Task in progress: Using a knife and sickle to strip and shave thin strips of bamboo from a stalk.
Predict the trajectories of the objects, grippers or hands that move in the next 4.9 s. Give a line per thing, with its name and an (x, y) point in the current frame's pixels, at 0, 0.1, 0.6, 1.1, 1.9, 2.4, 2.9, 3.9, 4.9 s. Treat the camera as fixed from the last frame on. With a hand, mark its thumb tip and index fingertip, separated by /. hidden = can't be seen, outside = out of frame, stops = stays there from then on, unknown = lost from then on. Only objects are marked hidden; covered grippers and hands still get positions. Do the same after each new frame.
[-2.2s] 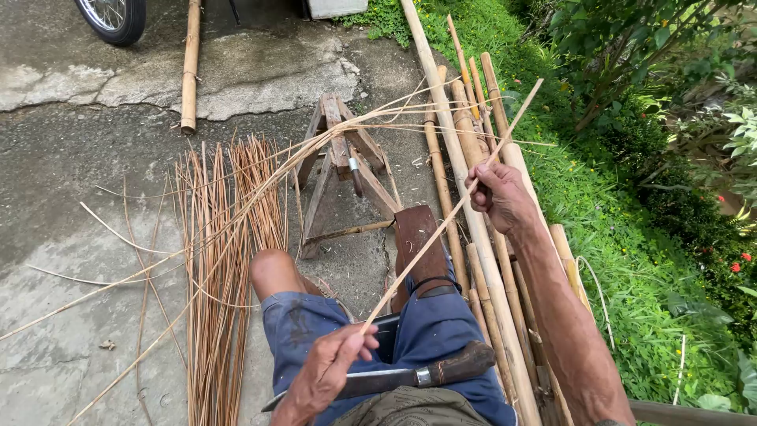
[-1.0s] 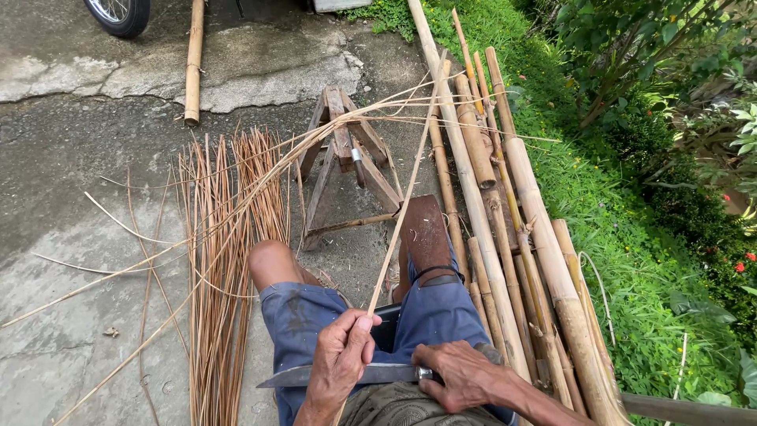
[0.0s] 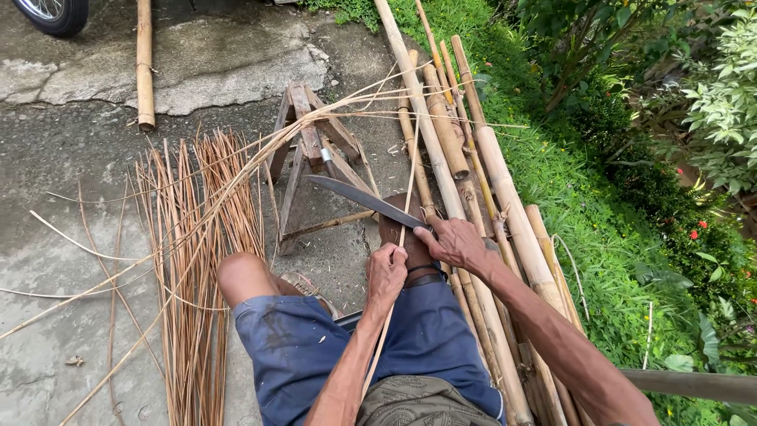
long knife with wooden handle: (394, 213) (393, 223) (392, 222) (394, 224) (418, 193) (401, 224) (401, 226) (388, 228) (385, 235)
thin pale bamboo strip: (401, 243) (400, 238) (398, 233) (399, 235) (380, 306) (375, 294) (377, 302) (391, 245) (383, 286)
left hand: (400, 248)/(401, 253) (400, 242)/(402, 250) (398, 235)/(399, 246) (399, 242)/(395, 252) (374, 310)/(373, 317) (385, 262)/(390, 266) (364, 341)/(366, 352) (390, 249)/(393, 257) (378, 301)/(383, 312)
right hand: (416, 234)/(434, 231) (413, 239)/(428, 229) (411, 235)/(427, 235) (409, 238)/(424, 238) (435, 219)/(444, 230) (417, 246)/(428, 244) (414, 244)/(430, 245) (403, 241)/(421, 240) (399, 245)/(407, 222)

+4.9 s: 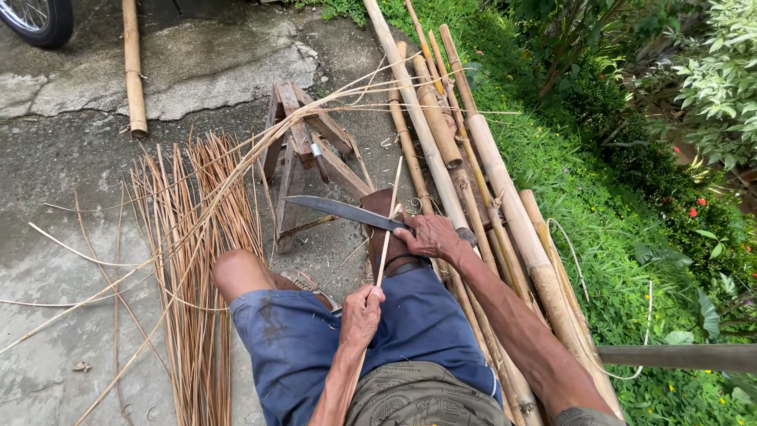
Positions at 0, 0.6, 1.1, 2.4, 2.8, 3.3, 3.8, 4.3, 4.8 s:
long knife with wooden handle: (381, 221) (375, 220) (401, 186) (391, 201) (391, 201) (392, 203) (384, 224) (382, 223) (382, 219)
thin pale bamboo strip: (381, 272) (372, 288) (368, 288) (381, 287) (381, 291) (378, 284) (387, 246) (389, 243) (380, 270)
left hand: (377, 287)/(382, 297) (367, 329)/(369, 343) (351, 352)/(356, 367) (373, 345)/(368, 353) (374, 345)/(368, 352) (366, 337)/(365, 350) (387, 260)/(391, 273) (388, 251)/(392, 265) (376, 296)/(379, 310)
right hand: (396, 231)/(403, 209) (392, 231)/(400, 214) (417, 210)/(422, 224) (410, 218)/(421, 236) (410, 217)/(421, 235) (410, 220)/(420, 232) (402, 237)/(413, 219) (401, 236)/(415, 230) (397, 233)/(416, 234)

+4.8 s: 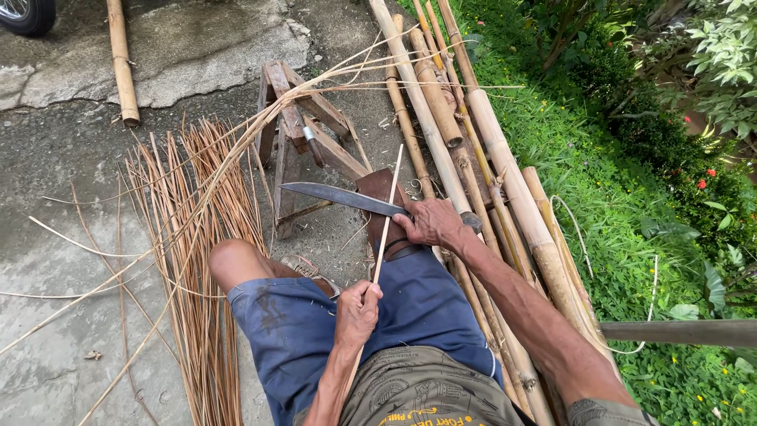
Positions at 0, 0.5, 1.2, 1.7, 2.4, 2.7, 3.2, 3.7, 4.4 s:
long knife with wooden handle: (380, 206) (379, 208) (423, 204) (390, 197) (385, 207) (381, 208) (379, 206) (379, 210) (408, 172)
thin pale bamboo strip: (380, 258) (377, 278) (353, 267) (387, 241) (393, 207) (388, 207) (385, 229) (383, 247) (372, 253)
left hand: (377, 285)/(381, 298) (372, 321)/(376, 333) (348, 325)/(353, 333) (381, 256)/(382, 264) (390, 220)/(391, 229) (386, 228)/(386, 237) (382, 251)/(382, 259) (373, 300)/(370, 310) (357, 329)/(359, 340)
right hand: (396, 219)/(416, 220) (393, 219)/(412, 221) (433, 197)/(429, 222) (405, 213)/(420, 215) (403, 218)/(419, 217) (397, 219)/(414, 216) (396, 219)/(410, 216) (394, 221)/(405, 215) (421, 195)/(422, 207)

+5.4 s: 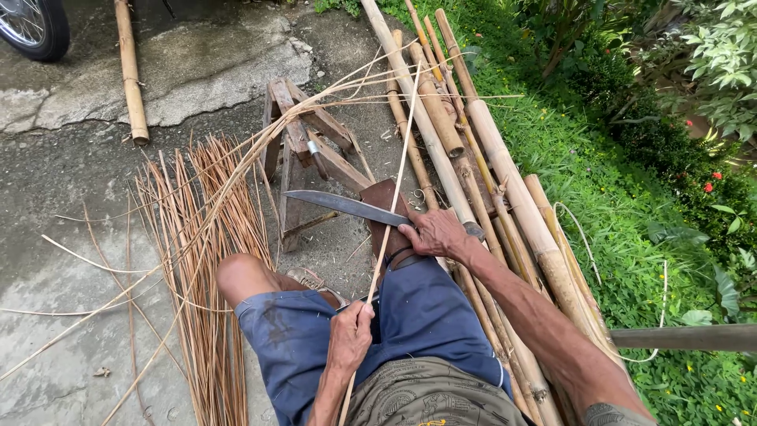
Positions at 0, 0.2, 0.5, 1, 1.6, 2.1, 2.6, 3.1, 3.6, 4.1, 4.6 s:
long knife with wooden handle: (383, 215) (384, 223) (382, 218) (378, 217) (374, 218) (385, 193) (378, 218) (378, 220) (376, 221) (377, 219) (389, 197)
thin pale bamboo strip: (386, 239) (389, 225) (392, 204) (389, 209) (384, 238) (384, 257) (385, 238) (387, 226) (384, 231) (384, 238) (389, 247)
left hand: (367, 307)/(369, 315) (380, 252)/(383, 259) (389, 234)/(391, 242) (383, 251)/(384, 259) (375, 289)/(378, 297) (354, 386)/(358, 389) (379, 256)/(385, 261) (384, 253)/(389, 266) (378, 283)/(383, 293) (378, 310)/(382, 323) (368, 367)/(372, 376)
right hand: (401, 229)/(413, 217) (402, 233)/(414, 217) (400, 228)/(418, 226) (394, 229)/(411, 227) (394, 230)/(408, 225) (404, 209)/(414, 223) (399, 231)/(412, 225) (397, 231)/(412, 228) (394, 232)/(409, 228) (393, 230)/(407, 226) (405, 212)/(418, 222)

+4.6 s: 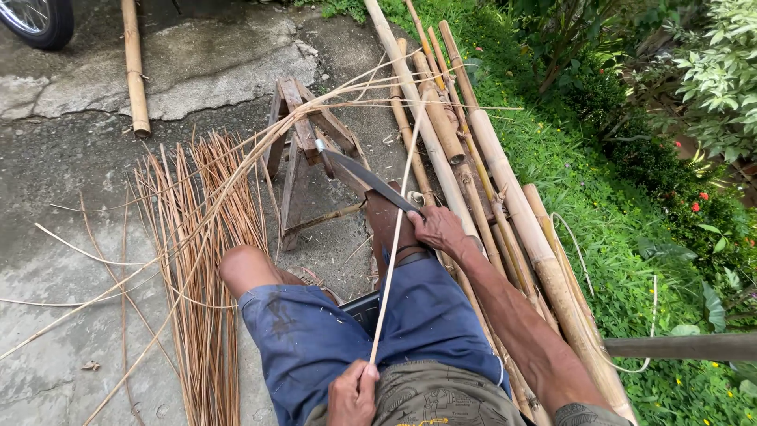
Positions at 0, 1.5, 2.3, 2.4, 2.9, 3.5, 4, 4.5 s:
long knife with wooden handle: (395, 198) (390, 218) (386, 216) (387, 217) (384, 217) (395, 201) (413, 190) (406, 197)
thin pale bamboo strip: (394, 246) (392, 224) (392, 224) (393, 224) (392, 224) (401, 243) (398, 217) (395, 223)
left hand: (369, 364)/(372, 374) (392, 225)/(395, 237) (389, 251)/(389, 258) (387, 257)/(388, 265) (381, 285)/(380, 294) (365, 367)/(368, 369) (359, 354)/(359, 363) (365, 363)/(363, 366)
right hand: (410, 213)/(422, 224) (406, 228)/(424, 228) (402, 229)/(418, 226) (402, 229)/(417, 226) (400, 228)/(412, 221) (412, 218)/(418, 224) (431, 212)/(438, 232) (425, 216)/(435, 230)

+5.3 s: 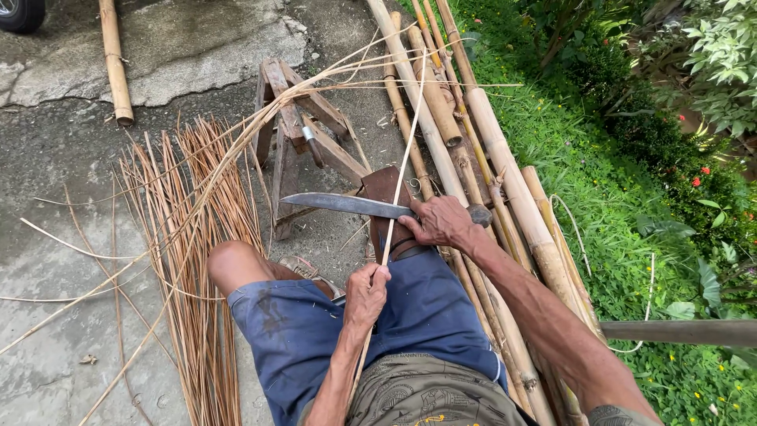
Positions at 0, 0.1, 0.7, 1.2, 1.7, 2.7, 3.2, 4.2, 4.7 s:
long knife with wooden handle: (384, 209) (384, 209) (380, 204) (381, 208) (403, 180) (389, 198) (388, 205) (386, 211) (382, 210)
thin pale bamboo strip: (390, 228) (388, 238) (391, 200) (392, 200) (393, 242) (383, 258) (389, 232) stops
left hand: (384, 268)/(388, 279) (382, 273)/(384, 280) (370, 314)/(370, 322) (372, 325)/(372, 337) (353, 399)/(353, 403) (374, 294)/(375, 304) (390, 228)/(388, 240) (389, 234)/(387, 242) (384, 250)/(383, 260)
right hand: (401, 221)/(423, 217) (401, 220)/(423, 218) (395, 216)/(411, 212) (395, 219)/(414, 217) (415, 197)/(430, 208) (404, 210)/(423, 214) (402, 217)/(420, 216) stops

